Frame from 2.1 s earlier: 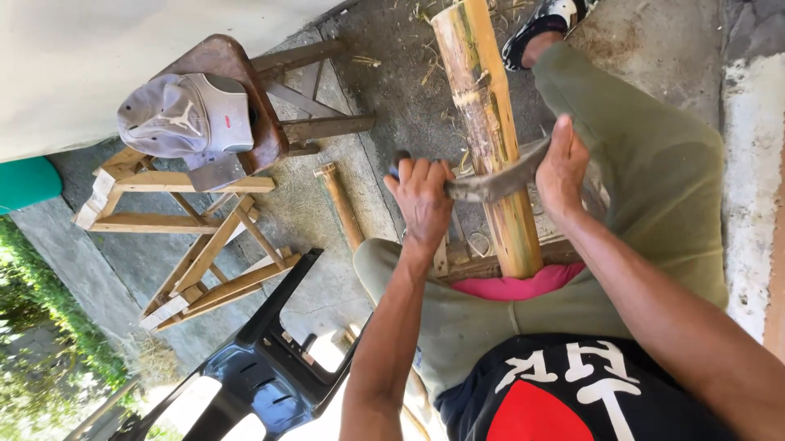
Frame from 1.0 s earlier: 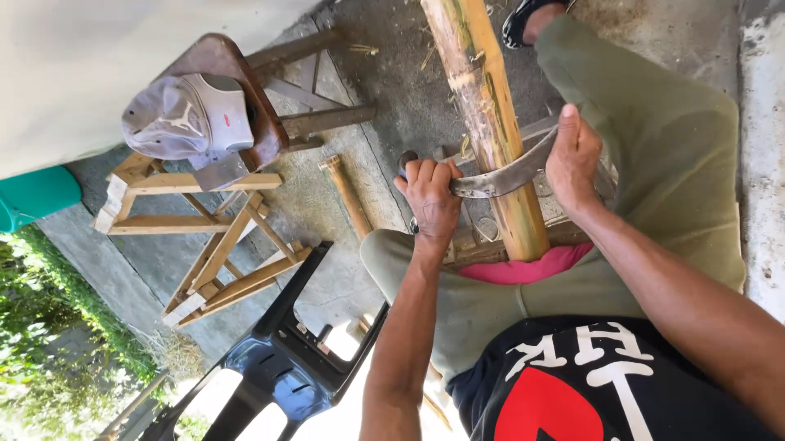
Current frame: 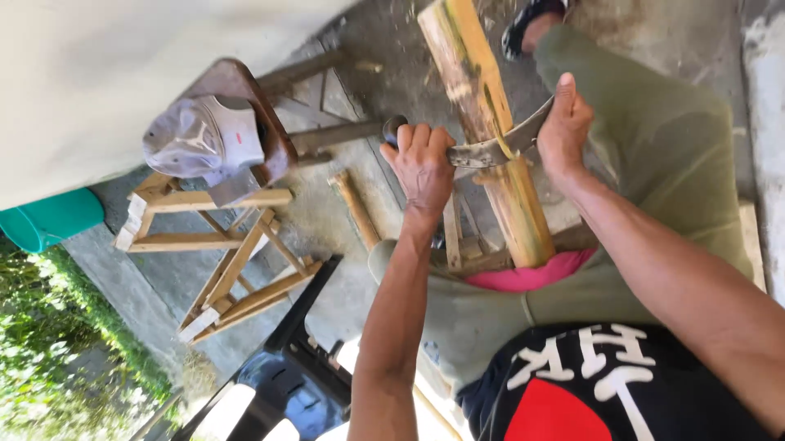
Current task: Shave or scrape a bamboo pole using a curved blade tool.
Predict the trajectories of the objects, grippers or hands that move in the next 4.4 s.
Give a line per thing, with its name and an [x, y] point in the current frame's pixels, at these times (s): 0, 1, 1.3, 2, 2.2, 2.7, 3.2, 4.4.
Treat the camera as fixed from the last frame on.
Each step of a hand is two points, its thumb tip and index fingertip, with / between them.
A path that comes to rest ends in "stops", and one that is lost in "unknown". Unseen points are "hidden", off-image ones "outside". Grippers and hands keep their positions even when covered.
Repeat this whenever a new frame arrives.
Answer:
curved metal blade with dark handle: [486, 153] [428, 37] [493, 189] [491, 181] [477, 136] [465, 94] [481, 134] [470, 101]
left hand: [446, 134]/[445, 142] [388, 23]/[388, 35] [450, 175]/[456, 182] [452, 159]/[451, 167] [437, 119]/[440, 129] [429, 76]/[429, 90] [441, 113]/[443, 128] [420, 87]/[424, 94]
right hand: [568, 77]/[559, 113] outside/[528, 12] [568, 119]/[566, 152] [563, 116]/[551, 146] [560, 60]/[550, 95] [553, 12]/[538, 43] [566, 59]/[553, 93] [554, 7]/[533, 33]

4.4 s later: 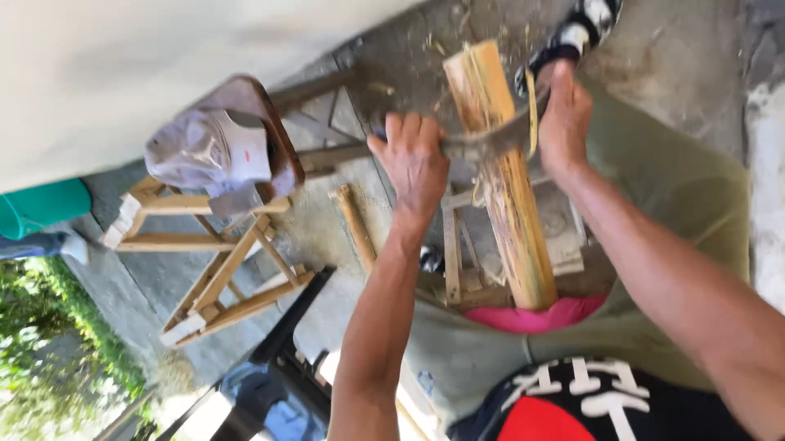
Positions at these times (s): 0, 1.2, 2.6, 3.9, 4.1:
curved metal blade with dark handle: [478, 145] [496, 232] [488, 240] [466, 179] [480, 205]
left hand: [432, 128]/[436, 136] [461, 216]/[458, 228] [444, 220]/[444, 230] [428, 169]/[431, 174] [442, 201]/[442, 204]
right hand: [563, 67]/[541, 87] [576, 159]/[573, 189] [545, 176]/[545, 200] [524, 90]/[526, 120] [544, 131]/[543, 157]

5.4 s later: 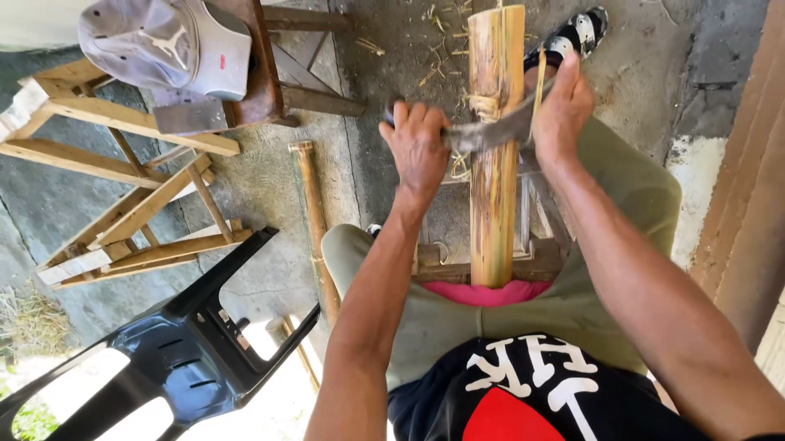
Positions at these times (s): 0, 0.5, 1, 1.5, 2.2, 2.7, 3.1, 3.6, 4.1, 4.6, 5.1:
curved metal blade with dark handle: [478, 136] [477, 70] [475, 73] [472, 53] [479, 90] [477, 104] [474, 55] [475, 37] [476, 34] [476, 13] [427, 194]
thick shaved bamboo pole: [494, 149] [494, 149] [494, 149] [494, 149] [494, 149] [494, 149] [494, 149] [494, 149] [494, 149] [494, 149] [504, 164]
left hand: [439, 123]/[442, 126] [438, 53]/[439, 64] [431, 53]/[435, 63] [436, 41]/[434, 53] [434, 64]/[437, 73] [440, 84]/[437, 92] [440, 36]/[439, 51] [435, 38]/[441, 44] [439, 29]/[440, 35] [428, 14]/[436, 17] [451, 214]/[450, 223]
right hand: [578, 57]/[538, 85] outside/[566, 15] outside/[567, 1] outside/[564, 3] [581, 12]/[550, 47] [575, 12]/[557, 52] outside outside outside outside [489, 178]/[520, 158]

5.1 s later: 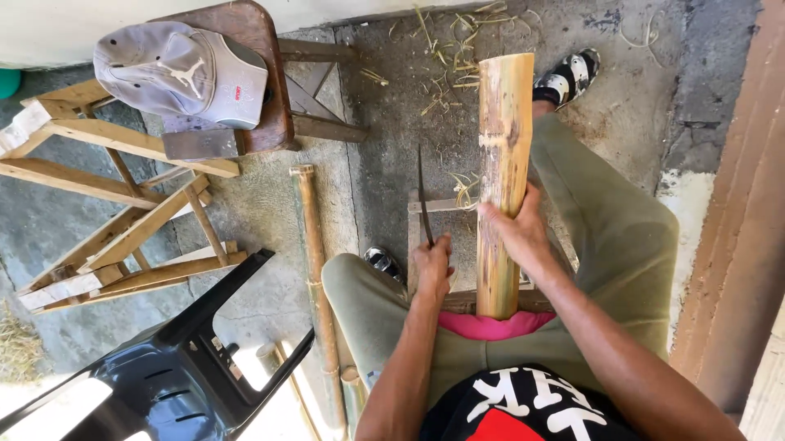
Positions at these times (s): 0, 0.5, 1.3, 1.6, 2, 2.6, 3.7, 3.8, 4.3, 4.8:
curved metal blade with dark handle: [424, 214] [452, 218] [489, 245] [490, 249] [485, 224] [485, 198] [489, 164] [486, 204] [490, 210] [490, 217]
thick shaved bamboo pole: [503, 186] [502, 184] [496, 172] stops
left hand: [448, 234]/[446, 242] [477, 241]/[489, 245] [463, 224]/[449, 235] [459, 219]/[452, 233] [456, 191]/[448, 208] [454, 167]/[449, 180] [451, 144]/[456, 152] [458, 178]/[457, 189] [462, 186]/[460, 196] [464, 192]/[460, 204]
right hand: [488, 200]/[515, 180] [476, 212]/[507, 190] [555, 201]/[534, 228] [552, 205]/[544, 237] [554, 181]/[545, 214] [557, 152]/[548, 184] [561, 116]/[549, 146] [556, 158]/[546, 187] [557, 167]/[544, 195] [552, 178]/[538, 206]

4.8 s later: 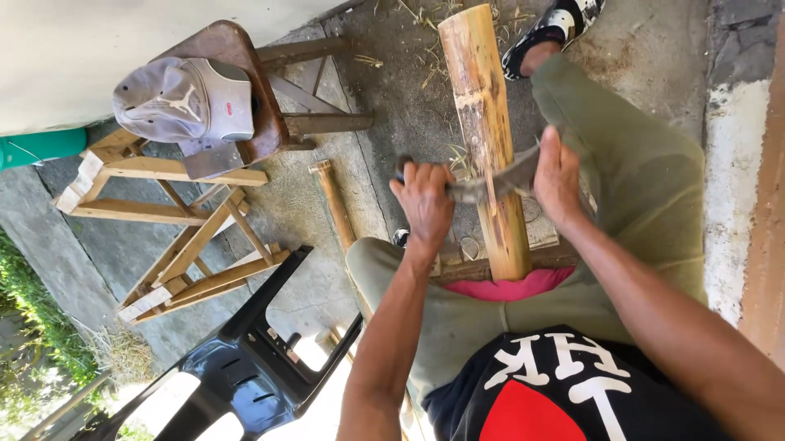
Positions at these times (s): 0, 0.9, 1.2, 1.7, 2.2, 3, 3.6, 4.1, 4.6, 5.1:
curved metal blade with dark handle: [483, 189] [481, 149] [477, 153] [474, 121] [461, 59] [490, 161] [483, 195] [483, 194] [473, 149] [465, 114]
left hand: [449, 167]/[445, 181] [438, 141]/[444, 143] [438, 141]/[444, 151] [428, 105]/[437, 118] [417, 54]/[421, 59] [448, 142]/[450, 152] [439, 169]/[440, 181] [443, 178]/[441, 192] [424, 132]/[427, 143] [416, 98]/[418, 113]
right hand: [551, 133]/[541, 165] [555, 85]/[543, 120] [552, 99]/[542, 133] [557, 50]/[541, 88] outside/[540, 19] [568, 96]/[552, 130] [549, 143]/[549, 172] [550, 139]/[541, 168] [549, 89]/[533, 122] [543, 41]/[519, 73]

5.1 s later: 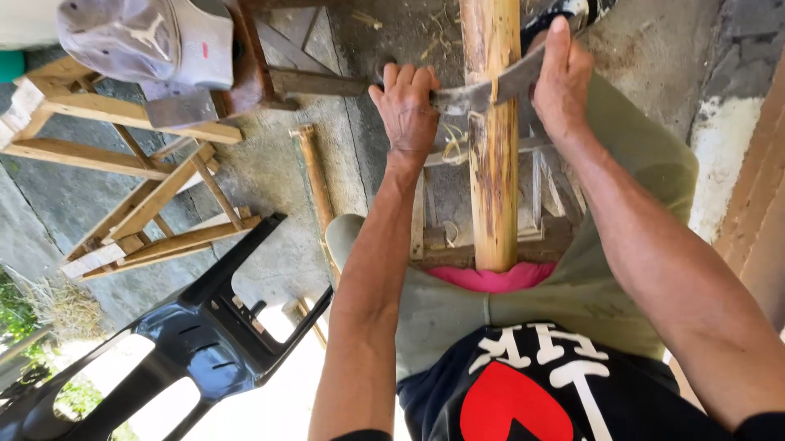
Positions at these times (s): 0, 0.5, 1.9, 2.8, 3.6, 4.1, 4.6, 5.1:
curved metal blade with dark handle: [476, 97] [477, 42] [500, 185] [504, 169] [492, 21] [496, 51] [491, 66] [493, 13]
left hand: [428, 75]/[429, 90] [427, 27]/[436, 27] [470, 154]/[465, 170] [474, 138]/[471, 146] outside/[453, 10] [457, 30]/[457, 42] [451, 41]/[454, 49] outside
right hand: [562, 29]/[533, 62] outside/[554, 20] [581, 143]/[560, 167] [591, 120]/[562, 129] unknown

